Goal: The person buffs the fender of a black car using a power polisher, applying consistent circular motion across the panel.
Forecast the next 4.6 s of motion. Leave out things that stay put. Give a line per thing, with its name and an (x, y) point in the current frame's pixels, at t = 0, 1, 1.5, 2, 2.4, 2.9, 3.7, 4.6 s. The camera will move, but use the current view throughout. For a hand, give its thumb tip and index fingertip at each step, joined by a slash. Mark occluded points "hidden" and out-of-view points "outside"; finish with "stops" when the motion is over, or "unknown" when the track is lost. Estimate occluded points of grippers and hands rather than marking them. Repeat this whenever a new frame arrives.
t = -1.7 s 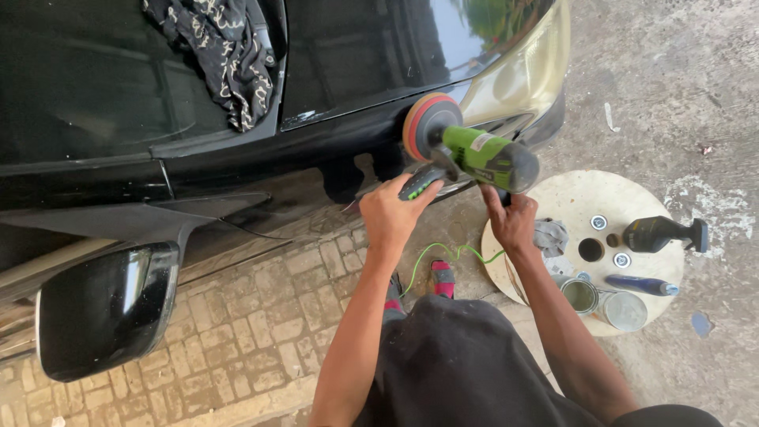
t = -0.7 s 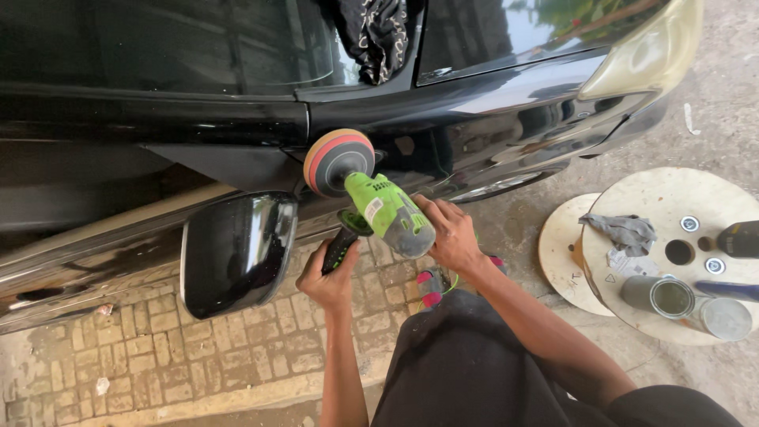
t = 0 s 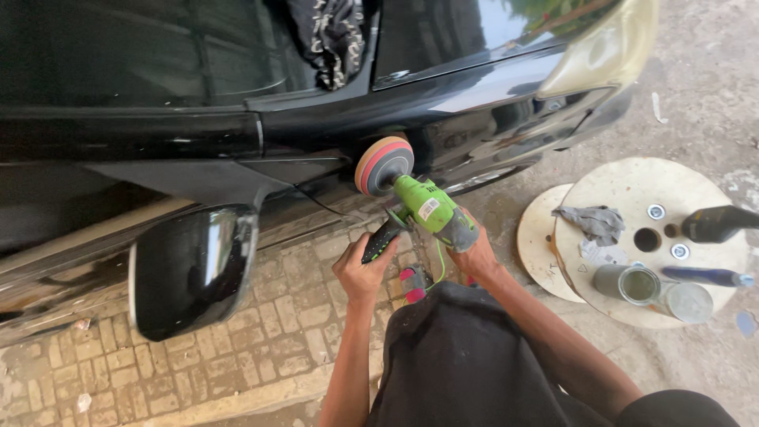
green power polisher: (416, 196) (538, 153) (516, 171) (433, 216) (378, 237) (373, 243) (416, 229) (428, 216)
left hand: (394, 238)/(376, 238) (518, 185)/(500, 171) (491, 202)/(469, 195) (409, 251)/(390, 247) (354, 275)/(336, 275) (352, 279)/(336, 283) (393, 266)/(374, 264) (403, 252)/(382, 249)
right hand: (447, 237)/(437, 217) (539, 191)/(533, 184) (520, 205)/(515, 197) (453, 252)/(445, 234) (407, 269)/(395, 248) (405, 271)/(395, 251) (434, 256)/(427, 241) (444, 246)/(441, 233)

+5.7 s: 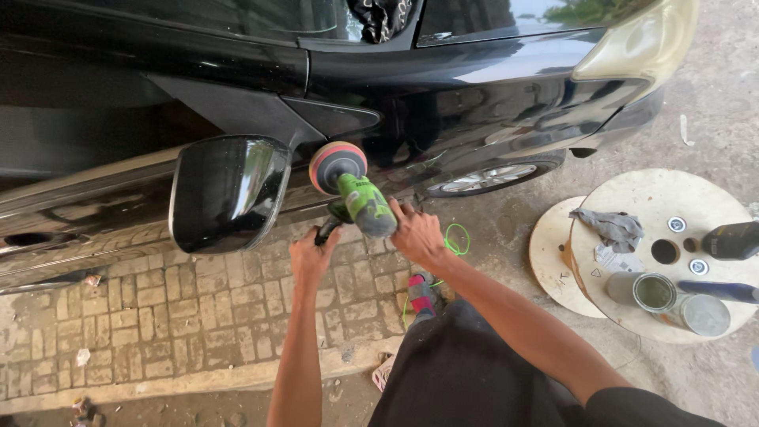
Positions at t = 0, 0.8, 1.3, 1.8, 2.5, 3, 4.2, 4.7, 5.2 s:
green power polisher: (357, 193) (392, 182) (374, 181) (436, 175) (360, 206) (432, 184) (539, 167) (537, 168) (505, 175)
left hand: (339, 230)/(326, 236) (369, 219)/(352, 231) (355, 218)/(339, 227) (413, 209)/(385, 216) (346, 239)/(328, 251) (410, 217)/(383, 228) (525, 193)/(495, 198) (522, 195)/(492, 199) (490, 203)/(461, 210)
right hand: (396, 228)/(391, 199) (418, 219)/(428, 198) (408, 218)/(410, 185) (451, 216)/(463, 208) (392, 236)/(392, 212) (452, 223)/(458, 194) (543, 202)/(544, 195) (543, 202)/(543, 194) (517, 208)/(520, 184)

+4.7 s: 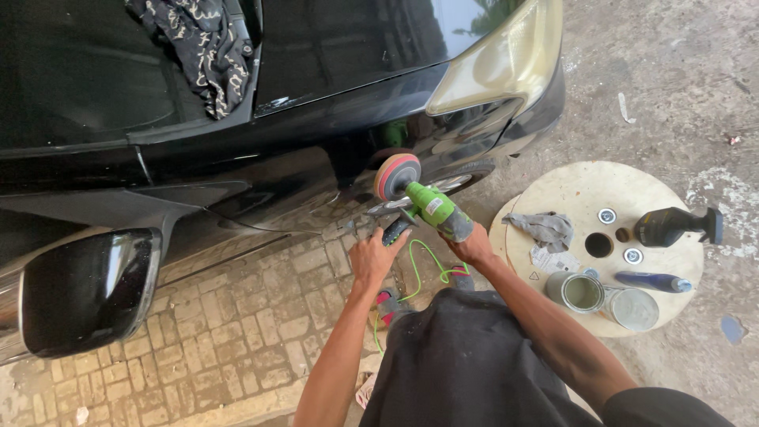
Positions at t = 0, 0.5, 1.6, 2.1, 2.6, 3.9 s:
green power polisher: (427, 200) (392, 214) (474, 176) (504, 165) (491, 165) (459, 177)
left hand: (407, 234)/(383, 240) (373, 249)/(350, 257) (450, 207)/(421, 211) (479, 195)/(447, 196) (466, 193)/(435, 195) (442, 210)/(413, 221)
right hand: (441, 232)/(443, 222) (412, 243)/(414, 218) (479, 208)/(480, 195) (507, 197)/(504, 187) (494, 197)/(495, 182) (467, 211)/(468, 199)

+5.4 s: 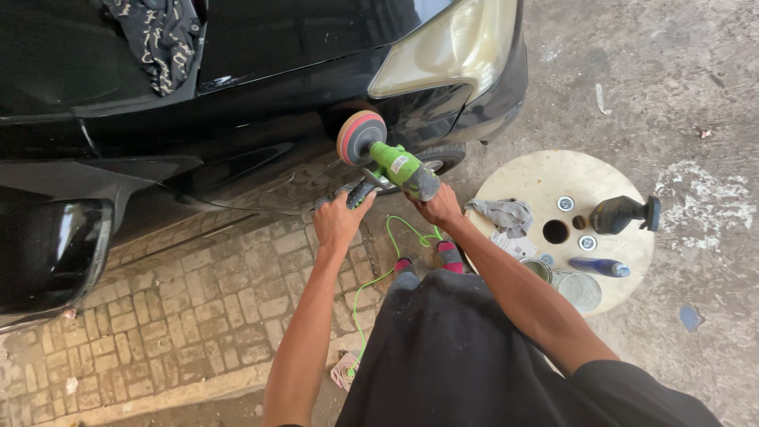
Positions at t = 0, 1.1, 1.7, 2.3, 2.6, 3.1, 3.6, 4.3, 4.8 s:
green power polisher: (393, 160) (416, 161) (457, 148) (448, 155) (393, 175) (320, 209) (300, 209) (379, 179) (397, 164)
left hand: (373, 196)/(348, 202) (398, 195)/(369, 201) (434, 179)/(402, 182) (426, 185)/(398, 188) (372, 208)/(349, 215) (295, 244)/(276, 251) (275, 245)/(254, 255) (351, 209)/(329, 211) (370, 192)/(348, 190)
right hand: (407, 193)/(412, 181) (427, 192)/(428, 177) (462, 179)/(461, 170) (456, 188)/(456, 177) (407, 206)/(415, 198) (340, 239)/(348, 231) (322, 240)/(328, 232) (381, 210)/(386, 198) (396, 195)/(400, 185)

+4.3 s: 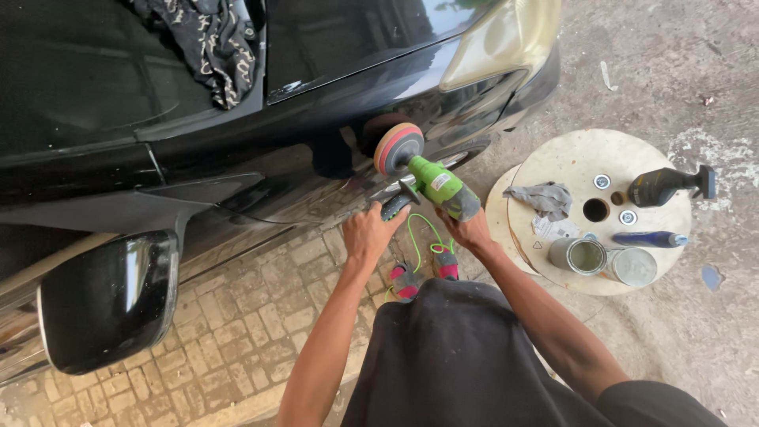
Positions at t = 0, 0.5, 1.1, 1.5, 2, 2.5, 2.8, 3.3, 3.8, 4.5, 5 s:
green power polisher: (431, 177) (451, 158) (373, 200) (320, 224) (270, 245) (352, 207) (404, 180) (469, 146) (422, 173) (318, 225) (283, 239)
left hand: (408, 210)/(381, 215) (426, 191)/(398, 191) (350, 236)/(326, 245) (300, 264)/(281, 273) (256, 285)/(243, 296) (333, 249)/(310, 262) (381, 218)/(354, 228) (441, 179)/(408, 183) (399, 208)/(371, 214) (296, 264)/(277, 275) (269, 283)/(252, 294)
right hand: (436, 208)/(438, 195) (454, 190)/(456, 179) (387, 233)/(392, 224) (352, 254)/(351, 224) (313, 273)/(307, 244) (376, 240)/(384, 226) (414, 215)/(419, 201) (468, 176)/(472, 165) (427, 205)/(431, 191) (351, 257)/(350, 222) (320, 269)/(319, 238)

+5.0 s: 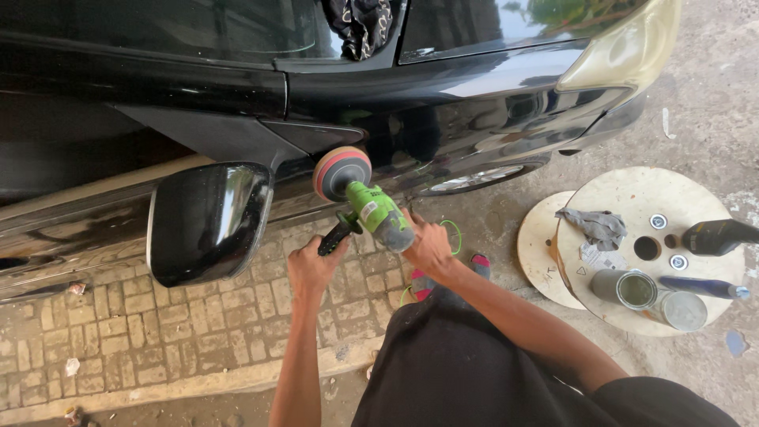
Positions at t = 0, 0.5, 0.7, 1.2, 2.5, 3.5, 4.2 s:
green power polisher: (368, 203) (432, 177) (464, 170) (546, 146) (363, 185) (547, 137) (407, 170)
left hand: (346, 243)/(325, 251) (412, 215)/(383, 227) (444, 203)/(412, 213) (515, 176)/(477, 176) (340, 227)/(317, 241) (510, 167)/(472, 168) (381, 207)/(347, 219)
right hand: (397, 240)/(403, 209) (452, 216)/(460, 187) (471, 211)/(482, 206) (544, 177)/(548, 166) (396, 225)/(403, 189) (542, 170)/(549, 157) (423, 215)/(430, 201)

